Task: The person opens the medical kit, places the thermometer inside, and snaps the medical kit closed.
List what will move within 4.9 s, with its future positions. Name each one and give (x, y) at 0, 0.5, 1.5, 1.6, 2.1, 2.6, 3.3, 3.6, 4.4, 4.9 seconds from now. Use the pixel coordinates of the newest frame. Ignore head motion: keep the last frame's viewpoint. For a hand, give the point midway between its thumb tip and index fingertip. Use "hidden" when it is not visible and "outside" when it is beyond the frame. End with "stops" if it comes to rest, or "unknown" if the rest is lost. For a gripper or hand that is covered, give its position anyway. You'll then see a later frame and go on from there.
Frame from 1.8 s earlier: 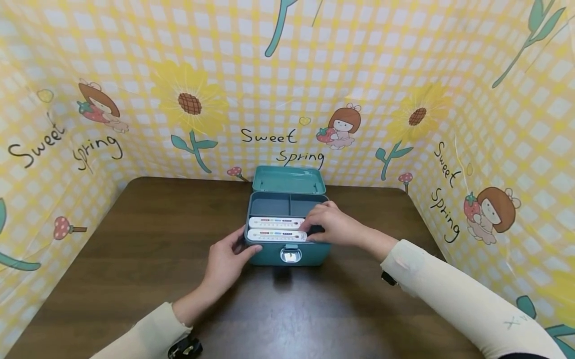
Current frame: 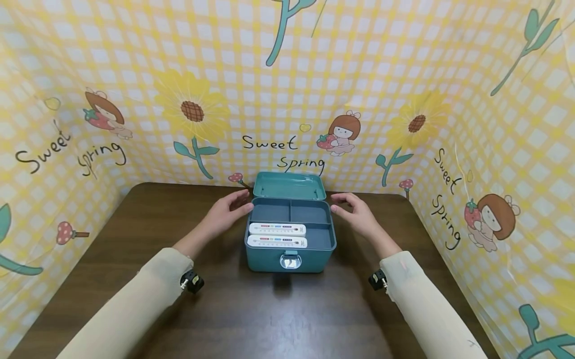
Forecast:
teal medical kit box: (290, 225) (290, 226) (290, 221) (290, 221) (291, 216) (292, 214) (291, 213) (291, 213) (292, 216) (292, 225)

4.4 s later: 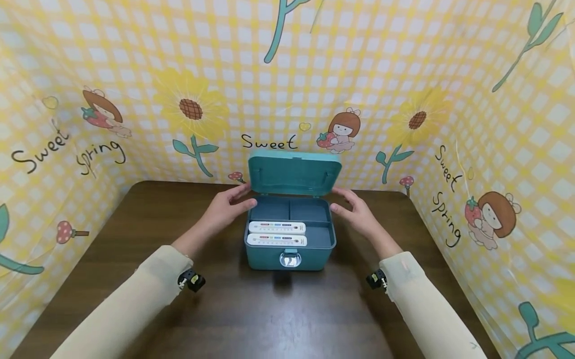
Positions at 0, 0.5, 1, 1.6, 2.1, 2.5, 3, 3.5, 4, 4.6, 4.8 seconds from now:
teal medical kit box: (291, 214) (291, 224) (291, 226) (291, 227) (292, 223) (291, 219) stops
left hand: (244, 192) (240, 193) (243, 201) (243, 213) (244, 218) (245, 217) (246, 216) (245, 215) (249, 218) stops
right hand: (321, 196) (325, 199) (322, 204) (323, 216) (320, 222) stops

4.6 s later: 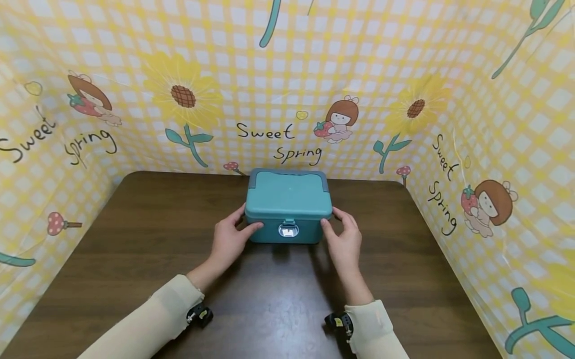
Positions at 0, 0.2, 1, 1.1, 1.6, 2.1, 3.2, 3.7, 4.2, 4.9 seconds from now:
right hand: (317, 213) (316, 213) (293, 225) (288, 227) (277, 229) (279, 228) (280, 221) (280, 221) (281, 220) (304, 217)

